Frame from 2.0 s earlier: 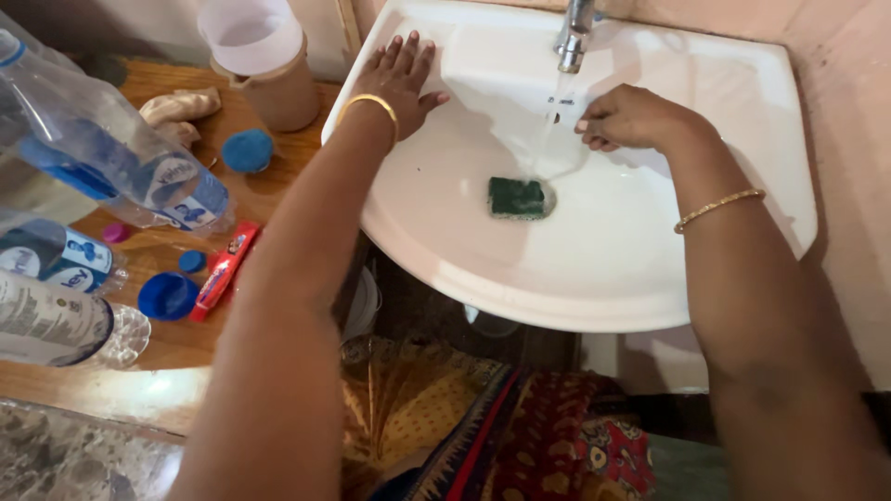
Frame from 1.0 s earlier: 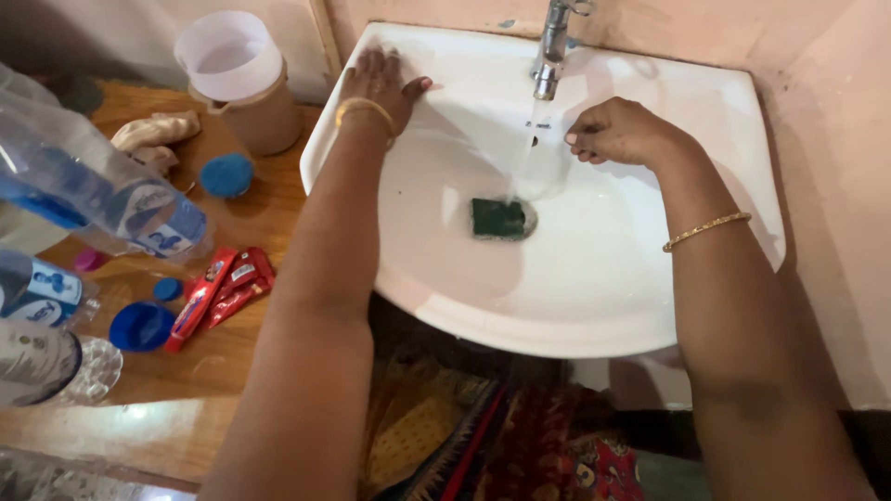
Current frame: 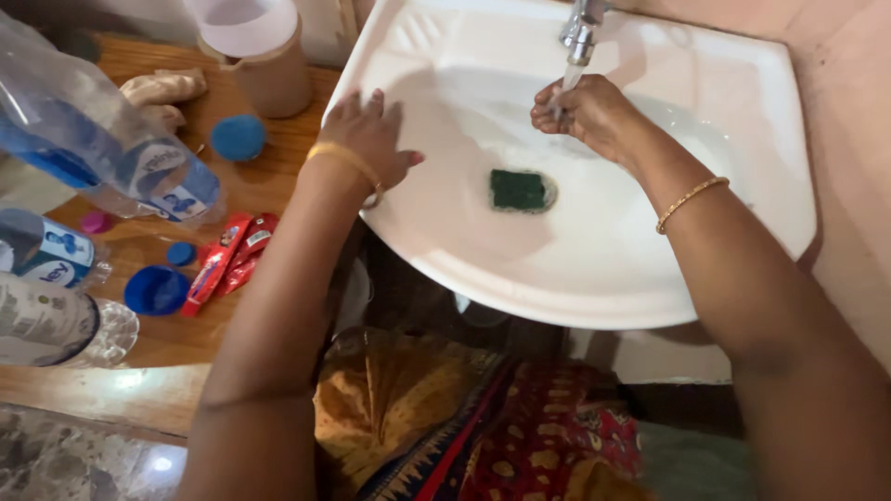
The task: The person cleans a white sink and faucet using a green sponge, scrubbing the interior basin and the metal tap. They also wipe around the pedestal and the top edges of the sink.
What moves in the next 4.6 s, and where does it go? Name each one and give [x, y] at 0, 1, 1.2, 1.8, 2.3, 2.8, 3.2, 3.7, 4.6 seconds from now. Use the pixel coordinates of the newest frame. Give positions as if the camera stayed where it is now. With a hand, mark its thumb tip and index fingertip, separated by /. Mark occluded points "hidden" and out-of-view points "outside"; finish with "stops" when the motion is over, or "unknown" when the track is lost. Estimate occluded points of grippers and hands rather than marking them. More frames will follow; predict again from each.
left hand: [423, 158]/[406, 103] [387, 178]/[378, 135] [450, 232]/[439, 191] [518, 269]/[493, 234] [414, 188]/[399, 147] [424, 197]/[416, 187] [428, 196]/[420, 188] [432, 198]/[423, 188] [462, 185]/[455, 181]
right hand: [556, 89]/[542, 100] [649, 300]/[633, 275] [667, 289]/[660, 261] [609, 266]/[617, 256] [562, 92]/[543, 92] [544, 107]/[528, 119] [506, 175]/[511, 188] [567, 75]/[557, 85] [541, 97]/[528, 100]

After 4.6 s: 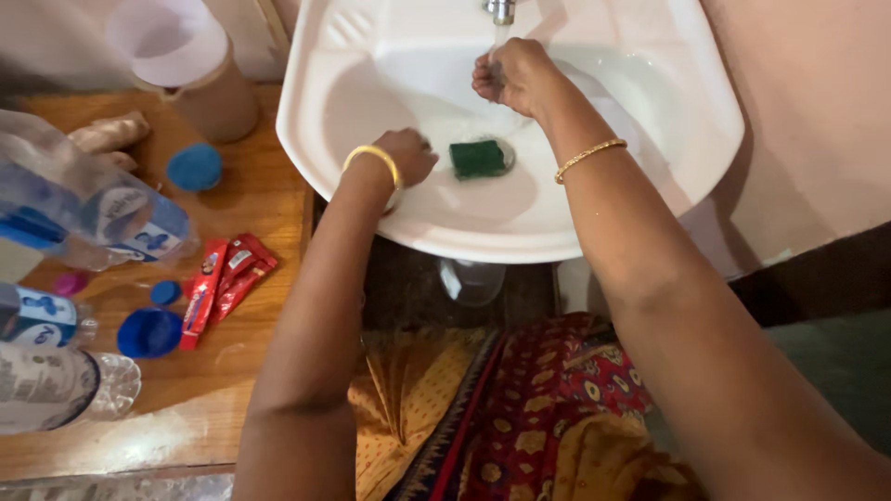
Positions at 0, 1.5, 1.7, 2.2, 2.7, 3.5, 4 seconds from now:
left hand: [432, 155]/[424, 153] [442, 241]/[385, 195] [318, 180]/[277, 150] outside [313, 59]/[345, 49] [379, 226]/[410, 184] [585, 205]/[622, 206]
right hand: [492, 56]/[480, 62] [503, 86]/[513, 81] [564, 201]/[575, 206] [588, 189]/[583, 204] [595, 198]/[588, 206] [615, 205]/[612, 210] [645, 148]/[639, 162]

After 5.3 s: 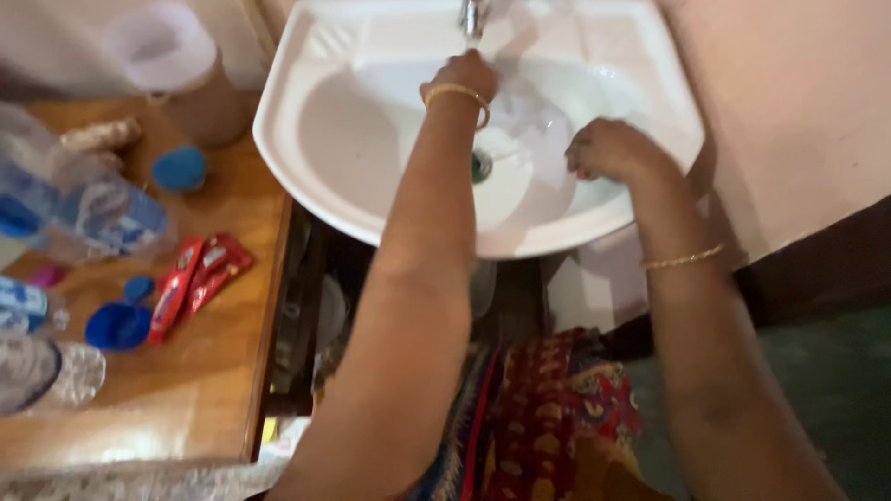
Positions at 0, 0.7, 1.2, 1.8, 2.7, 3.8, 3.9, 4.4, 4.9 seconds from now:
left hand: [485, 73]/[479, 73] [333, 201]/[279, 178] [569, 258]/[597, 239] [262, 204]/[286, 186] [539, 243]/[566, 238] [489, 65]/[469, 65] [485, 72]/[467, 71] [347, 144]/[321, 97] [231, 106]/[268, 91]

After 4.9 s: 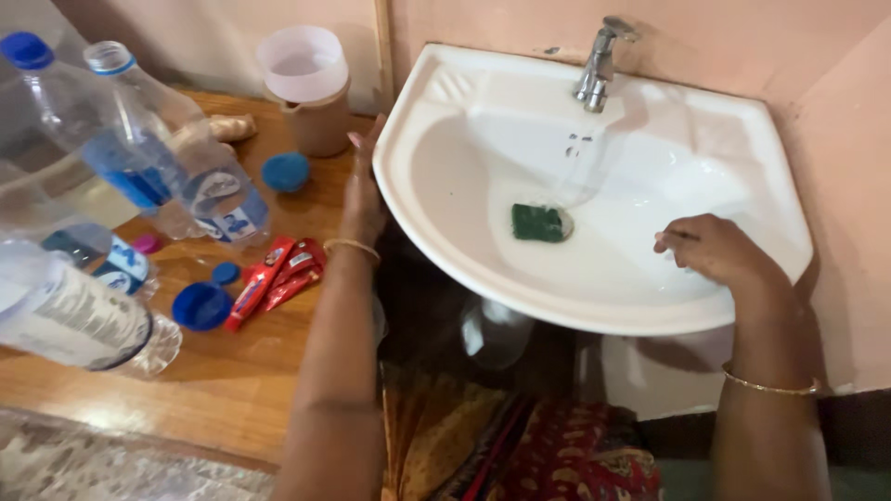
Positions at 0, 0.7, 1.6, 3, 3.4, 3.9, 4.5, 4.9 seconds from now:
left hand: [365, 134]/[393, 123] [409, 111]/[435, 103] [492, 280]/[535, 260] [542, 123]/[540, 112] [537, 122]/[536, 119] [525, 121]/[527, 119] [537, 136]/[531, 114] [544, 132]/[529, 110]
right hand: [664, 240]/[666, 254] [663, 233]/[664, 246] [663, 232]/[664, 246] [607, 149]/[590, 167] [555, 118]/[544, 123] [513, 256]/[539, 205] [740, 327]/[796, 301] [678, 292]/[646, 264]

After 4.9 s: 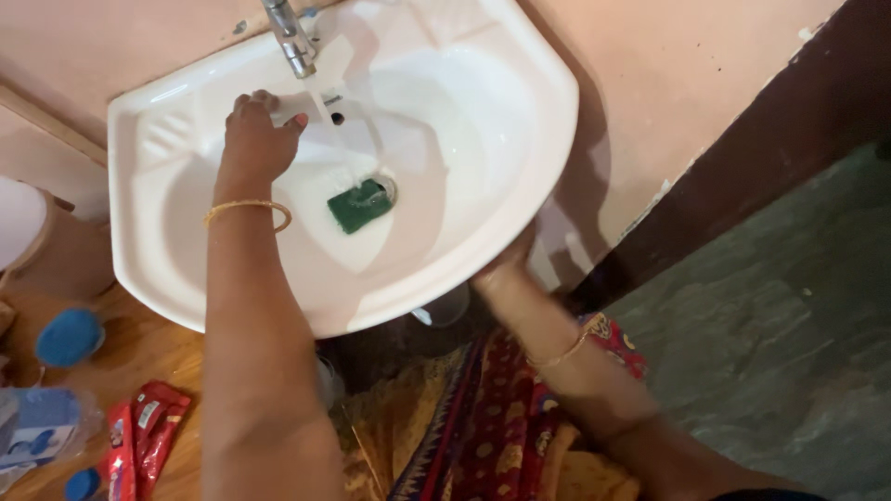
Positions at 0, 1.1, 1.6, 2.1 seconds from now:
left hand: [301, 120]/[275, 105] [276, 139]/[278, 103] [275, 120]/[271, 98] [292, 137]/[263, 83]
right hand: [509, 201]/[472, 191] [303, 101]/[289, 110] [298, 95]/[326, 110] [413, 155]/[433, 114]

